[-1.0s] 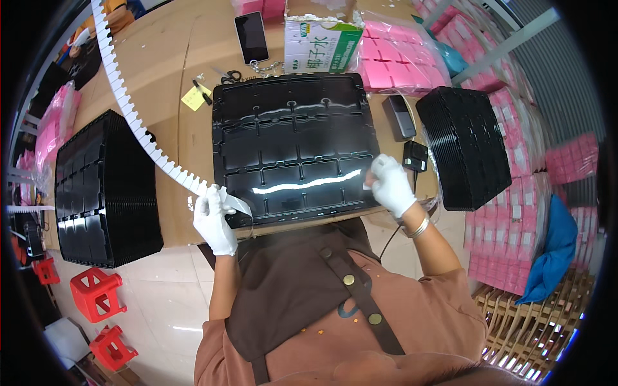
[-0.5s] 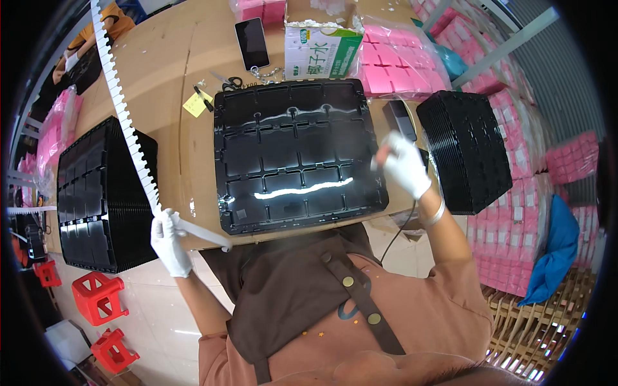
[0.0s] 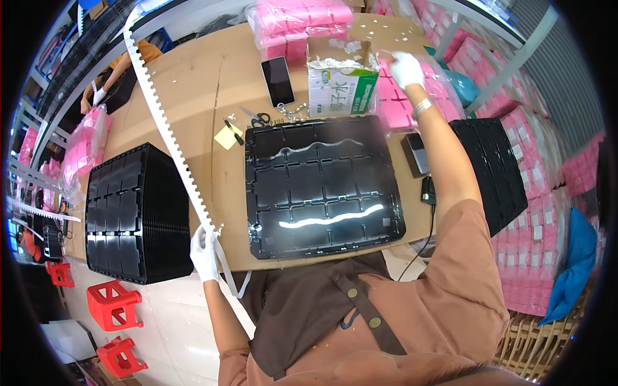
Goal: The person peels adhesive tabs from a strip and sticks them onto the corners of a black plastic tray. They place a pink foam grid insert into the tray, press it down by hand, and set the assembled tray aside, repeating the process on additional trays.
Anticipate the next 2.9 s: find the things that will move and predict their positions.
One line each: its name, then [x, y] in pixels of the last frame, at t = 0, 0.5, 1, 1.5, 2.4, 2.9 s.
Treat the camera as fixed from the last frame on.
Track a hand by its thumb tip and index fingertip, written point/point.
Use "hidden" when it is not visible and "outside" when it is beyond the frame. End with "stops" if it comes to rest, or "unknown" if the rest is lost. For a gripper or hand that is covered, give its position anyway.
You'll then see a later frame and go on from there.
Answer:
white adhesive tab strip: [166, 134] [180, 117] [180, 127] stops
pink foam grid insert: [412, 98] [410, 92] [340, 180] [323, 181] stops
left hand: [210, 232]/[203, 226] [233, 222]/[230, 215] [289, 179]/[294, 180] [266, 183]/[255, 168] [319, 168]/[302, 141] [289, 153]/[271, 135]
right hand: [389, 58]/[390, 57] [411, 88]/[413, 91] [347, 207]/[348, 201] [380, 207]/[383, 192] [348, 159]/[360, 137] [346, 154]/[365, 129]

